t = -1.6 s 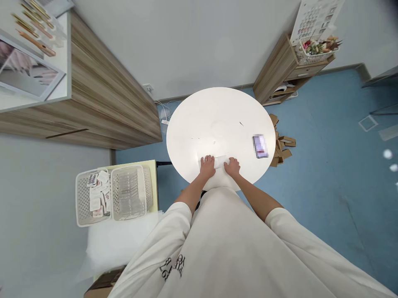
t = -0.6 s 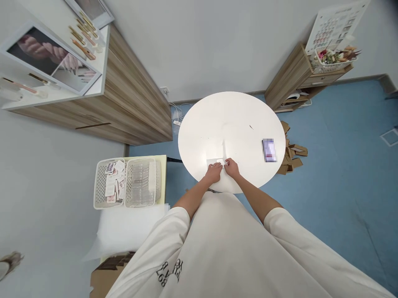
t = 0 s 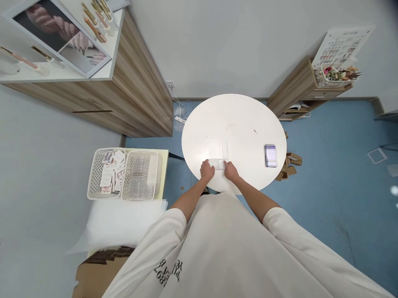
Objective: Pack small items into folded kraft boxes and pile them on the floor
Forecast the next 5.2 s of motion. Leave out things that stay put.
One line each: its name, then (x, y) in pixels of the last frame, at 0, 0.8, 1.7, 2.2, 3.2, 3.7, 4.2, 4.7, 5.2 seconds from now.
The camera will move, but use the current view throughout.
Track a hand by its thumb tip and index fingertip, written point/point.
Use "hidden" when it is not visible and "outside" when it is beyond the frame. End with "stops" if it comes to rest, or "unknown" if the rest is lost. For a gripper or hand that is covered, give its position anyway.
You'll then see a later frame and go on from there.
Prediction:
small clear case in white bubble wrap: (216, 164) (219, 163) (224, 159) (223, 158) (223, 160) (222, 159) (219, 158) (199, 151) (198, 151)
right hand: (227, 170)/(224, 162) (226, 172)/(224, 162) (230, 175)/(225, 168) (231, 177)/(225, 168) (229, 164)/(226, 162) (228, 160)/(226, 158) (224, 169)/(223, 157) (203, 162)/(202, 150) (206, 165)/(206, 156)

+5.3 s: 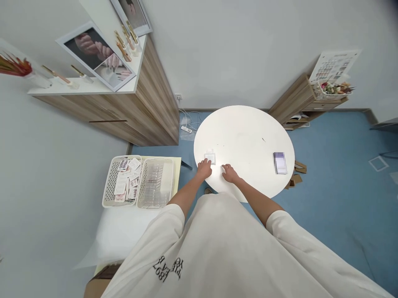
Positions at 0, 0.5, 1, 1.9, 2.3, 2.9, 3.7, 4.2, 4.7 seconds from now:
brown kraft folding box: (96, 289) (96, 289) (96, 289) (96, 289) (126, 285) (120, 294) outside outside (125, 272)
left hand: (209, 169)/(211, 163) (226, 184)/(226, 175) (232, 216)/(229, 205) outside/(157, 287) outside outside outside outside outside
right hand: (224, 174)/(223, 166) (245, 185)/(242, 178) (248, 206)/(242, 200) (178, 274)/(172, 267) (163, 294)/(157, 288) outside outside outside outside

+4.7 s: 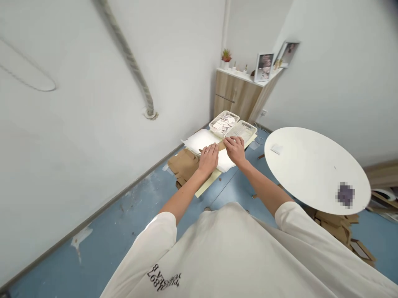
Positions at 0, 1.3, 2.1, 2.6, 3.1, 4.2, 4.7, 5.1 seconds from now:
brown kraft folding box: (217, 148) (311, 167) (306, 158) stops
left hand: (217, 156)/(220, 144) (300, 176)/(306, 174) (296, 167)/(298, 165) (295, 168)/(300, 163) (299, 166)/(298, 164) (302, 166)/(306, 163) (299, 165)/(305, 164) (293, 157)/(293, 151)
right hand: (227, 147)/(222, 139) (321, 183)/(315, 177) (314, 173)/(314, 170) (310, 174)/(315, 170) (311, 171)/(312, 172) (323, 160)/(317, 162) (307, 168)/(311, 160) (307, 168)/(312, 159)

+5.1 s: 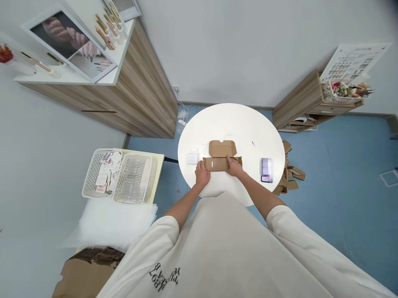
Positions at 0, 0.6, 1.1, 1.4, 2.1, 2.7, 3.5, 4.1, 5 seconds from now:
left hand: (207, 171)/(205, 160) (210, 170)/(205, 162) (218, 171)/(214, 163) (216, 174)/(217, 167) (214, 172)/(216, 166) (216, 171)/(219, 159) (213, 172)/(219, 160) stops
right hand: (226, 170)/(228, 155) (228, 170)/(228, 156) (227, 170)/(228, 155) (227, 171)/(229, 155) (226, 171)/(228, 156) (236, 176)/(238, 164) (235, 168)/(236, 163) (232, 168)/(230, 167) (230, 172)/(230, 167)

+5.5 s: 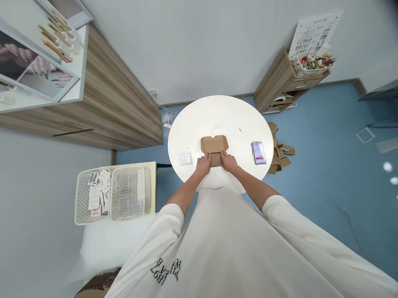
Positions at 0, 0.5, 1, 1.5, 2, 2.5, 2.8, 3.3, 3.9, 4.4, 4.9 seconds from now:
small clear case in white bubble wrap: (185, 158) (185, 157) (185, 158) (186, 159) (214, 156) (219, 160) stops
left hand: (208, 166)/(211, 154) (183, 159)/(179, 157) (186, 159)/(180, 158) (185, 161)/(184, 159) (208, 158)/(210, 155) (216, 161)/(219, 157) (215, 165)/(219, 163) (208, 157)/(210, 155) (208, 153)/(207, 149) (201, 145)/(203, 150) (199, 143)/(203, 149)
right hand: (223, 164)/(221, 151) (223, 164)/(220, 151) (223, 164)/(219, 151) (223, 164)/(219, 151) (223, 164)/(222, 148) (222, 165)/(222, 149) (221, 165)/(222, 150) (225, 160)/(228, 148) (223, 151)/(224, 147) (232, 142)/(225, 148) (234, 140)/(226, 145)

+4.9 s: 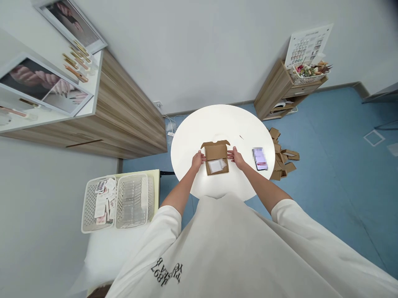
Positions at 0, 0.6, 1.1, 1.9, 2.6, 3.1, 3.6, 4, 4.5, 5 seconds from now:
brown kraft folding box: (216, 158) (217, 164) (216, 166) (216, 165) (217, 160) (216, 160) (215, 160) (216, 162) (215, 167) (226, 166)
left hand: (200, 151)/(205, 156) (206, 158)/(207, 160) (209, 176)/(210, 171) (210, 178)/(208, 166) (206, 162)/(208, 158) (207, 163)/(208, 158) (206, 161)/(205, 156) (205, 165)/(206, 160) (207, 176)/(206, 170) (220, 174)/(218, 166)
right hand: (235, 147)/(227, 152) (230, 151)/(225, 156) (227, 174)/(226, 168) (227, 172)/(226, 164) (230, 163)/(226, 157) (229, 162)/(225, 157) (228, 160)/(225, 156) (228, 165)/(225, 160) (226, 176)/(226, 169) (234, 175)/(235, 167)

